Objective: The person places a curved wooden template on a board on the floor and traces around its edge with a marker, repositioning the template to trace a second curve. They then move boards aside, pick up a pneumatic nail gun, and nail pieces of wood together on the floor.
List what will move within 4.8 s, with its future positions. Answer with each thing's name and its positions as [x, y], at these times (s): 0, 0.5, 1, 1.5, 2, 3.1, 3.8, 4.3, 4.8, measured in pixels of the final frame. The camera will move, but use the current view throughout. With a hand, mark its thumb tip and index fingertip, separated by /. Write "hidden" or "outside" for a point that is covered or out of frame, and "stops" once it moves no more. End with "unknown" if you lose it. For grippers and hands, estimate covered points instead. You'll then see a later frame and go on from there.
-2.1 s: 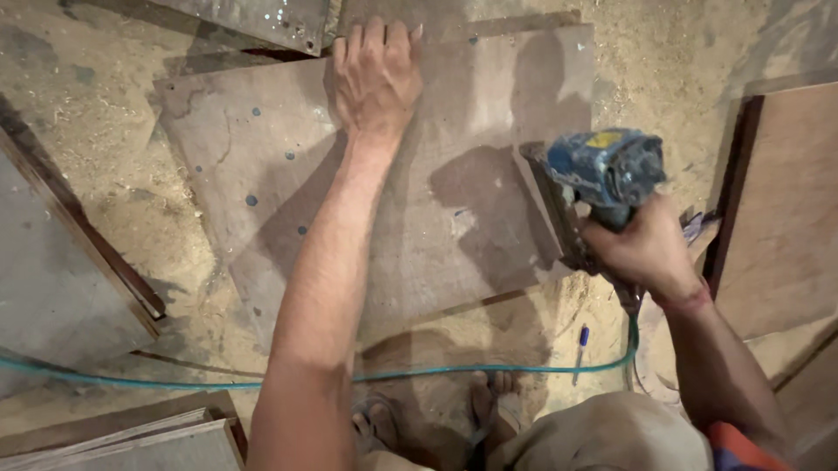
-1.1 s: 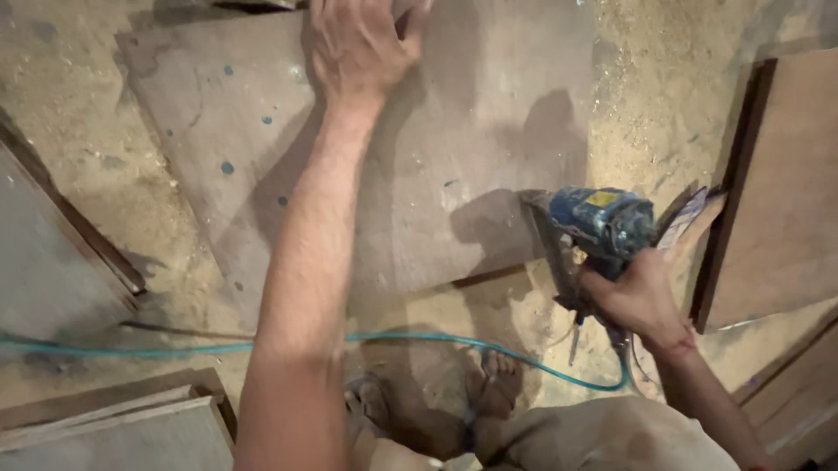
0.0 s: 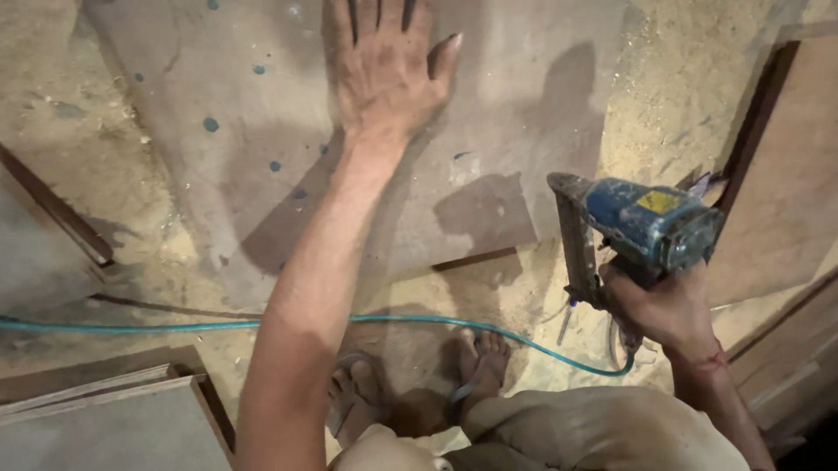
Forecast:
blue pneumatic nail gun: [634, 238] [608, 260] [598, 267] [570, 256] [632, 280] [618, 265] [513, 167] [314, 54] [299, 125]
left hand: [456, 44]/outside [437, 43]/outside [437, 104]/[411, 39] [440, 98]/[415, 35] [419, 110]/[402, 62] [275, 257]/[210, 247] [291, 235]/[217, 207] [277, 247]/[229, 208] [277, 248]/[222, 207]
right hand: [606, 270]/[610, 235] [586, 292]/[594, 264] [576, 298]/[578, 266] [554, 291]/[556, 265] [604, 308]/[612, 282] [589, 287]/[603, 277] [505, 218]/[500, 171] [338, 122]/[335, 96] [323, 180]/[306, 152]

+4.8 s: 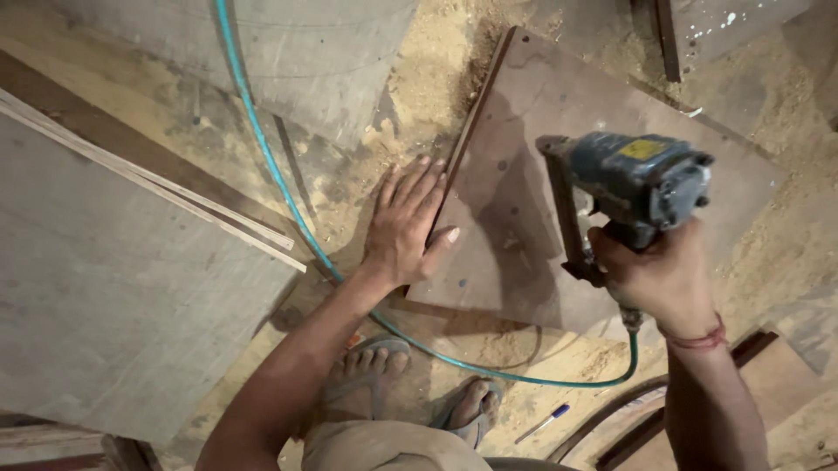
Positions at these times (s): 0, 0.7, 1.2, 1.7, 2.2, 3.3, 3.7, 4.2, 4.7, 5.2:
blue pneumatic nail gun: [626, 194] [580, 219] [617, 297] [594, 309] [591, 297] [559, 341] [586, 367] [572, 382] [560, 367] [578, 396]
left hand: [453, 232]/[440, 174] [452, 235]/[441, 173] [450, 235]/[438, 185] [447, 232]/[437, 188] [446, 230]/[437, 190] stops
right hand: [601, 231]/[603, 207] [567, 258]/[566, 235] [584, 332]/[593, 318] [565, 339]/[576, 321] [565, 329]/[574, 307] [549, 372]/[542, 356] [563, 391]/[559, 374] [553, 405]/[549, 388] [546, 392]/[553, 386] [555, 423]/[564, 407]

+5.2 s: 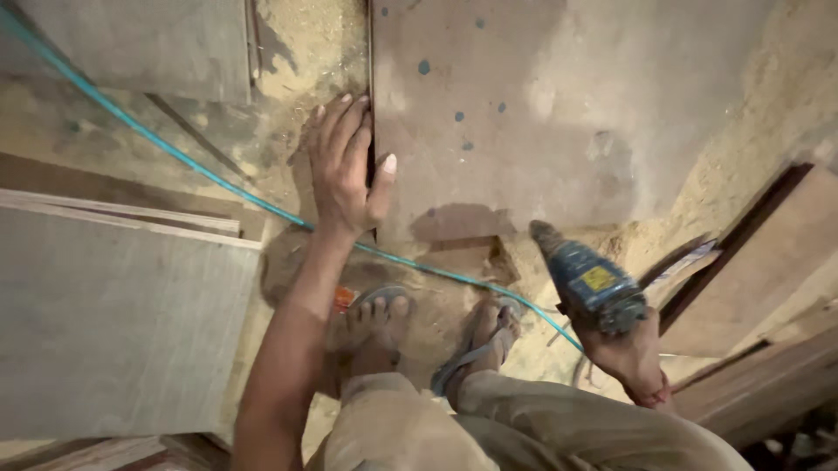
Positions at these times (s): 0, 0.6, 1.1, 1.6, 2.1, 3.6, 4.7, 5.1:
blue pneumatic nail gun: [587, 283] [611, 302] [605, 292] [598, 291] [601, 296] stops
grey-brown plywood board with blue spots: [557, 92] [557, 92] [557, 92] [557, 92] [527, 92] [534, 95] [577, 108] [660, 29]
left hand: [388, 157]/[370, 117] [388, 200]/[352, 164] [398, 239]/[390, 207] [362, 225]/[385, 196] [390, 234]/[355, 195] [376, 207]/[329, 186] [401, 196]/[375, 148] [460, 114]/[387, 72]
right hand: [570, 314]/[577, 297] [603, 293]/[600, 282] [595, 286]/[596, 280] [594, 262]/[616, 264] [633, 163]/[651, 173] [629, 169]/[632, 184] [664, 162]/[690, 162] [644, 176]/[652, 174]

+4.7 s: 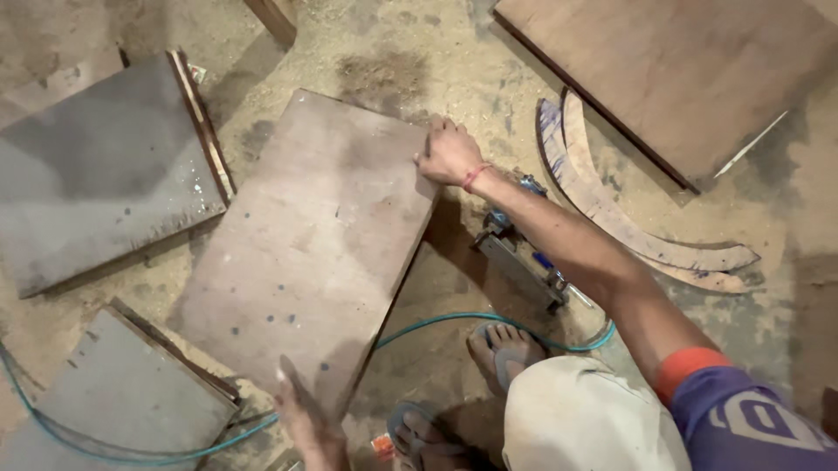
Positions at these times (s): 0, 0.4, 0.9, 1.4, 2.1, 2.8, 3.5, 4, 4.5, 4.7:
grey-brown plywood board with blue spots: [314, 242] [263, 211] [286, 135] [357, 161] [395, 81] outside stops
reddish-brown plywood boards: [674, 72] [674, 72] [674, 72] [674, 72] [660, 43] outside [582, 86] [439, 133] [407, 107] [401, 102]
left hand: [277, 385]/[285, 368] [232, 344]/[209, 364] [183, 231]/[175, 243] [292, 261]/[279, 268] [298, 148]/[271, 143] [298, 337]/[297, 313] [341, 212]/[315, 191] [329, 236]/[326, 229] [360, 223]/[338, 221] [359, 215]/[331, 214]
right hand: [413, 159]/[439, 125] [431, 168]/[447, 151] [415, 192]/[400, 208] [437, 178]/[429, 183] [696, 138]/[703, 143] [779, 38]/[768, 26] [685, 158]/[696, 152] [592, 108]/[584, 104] [517, 33]/[529, 26] [508, 1]/outside

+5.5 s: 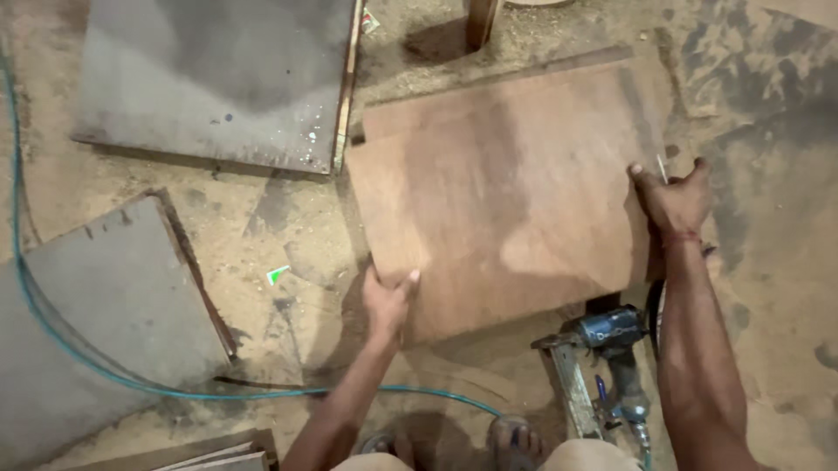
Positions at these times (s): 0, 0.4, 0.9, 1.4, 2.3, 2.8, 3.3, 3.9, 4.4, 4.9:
reddish-brown plywood boards: [511, 203] [465, 262] [443, 280] [442, 281] [437, 285] [430, 268] [438, 264] [437, 248] [434, 248] [442, 257]
left hand: [417, 273]/[392, 258] [370, 333]/[353, 323] [360, 360]/[334, 353] [394, 433]/[343, 389] [361, 412]/[334, 375] [339, 381]/[315, 346] [341, 383]/[321, 344] [339, 384]/[321, 356] [310, 246]/[276, 206] [300, 229]/[283, 196]
right hand: [634, 170]/[702, 159] [587, 234]/[653, 219] [568, 253]/[628, 230] [608, 364]/[630, 303] [593, 353]/[616, 297] [584, 320]/[604, 279] [594, 320]/[609, 290] [608, 316]/[614, 282] [563, 179]/[581, 133] [545, 149]/[547, 129]

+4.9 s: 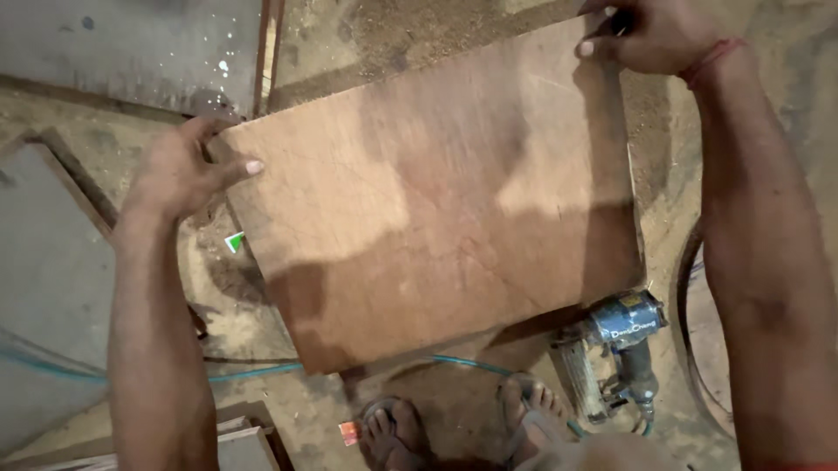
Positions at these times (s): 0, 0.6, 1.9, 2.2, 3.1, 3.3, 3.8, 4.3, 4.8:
left hand: [257, 174]/[226, 126] [262, 171]/[228, 121] [266, 155]/[238, 116] [263, 159]/[229, 119] [266, 190]/[215, 168] [277, 211]/[231, 198] [281, 209]/[236, 195] [266, 166]/[229, 118] [259, 167]/[196, 130]
right hand: [583, 49]/[588, 18] [594, 40]/[596, 16] [587, 23]/[588, 8] [589, 26]/[598, 6] [619, 62]/[619, 55] [617, 67]/[625, 62] [615, 64]/[630, 45] [589, 39]/[601, 12] [595, 44]/[621, 6]

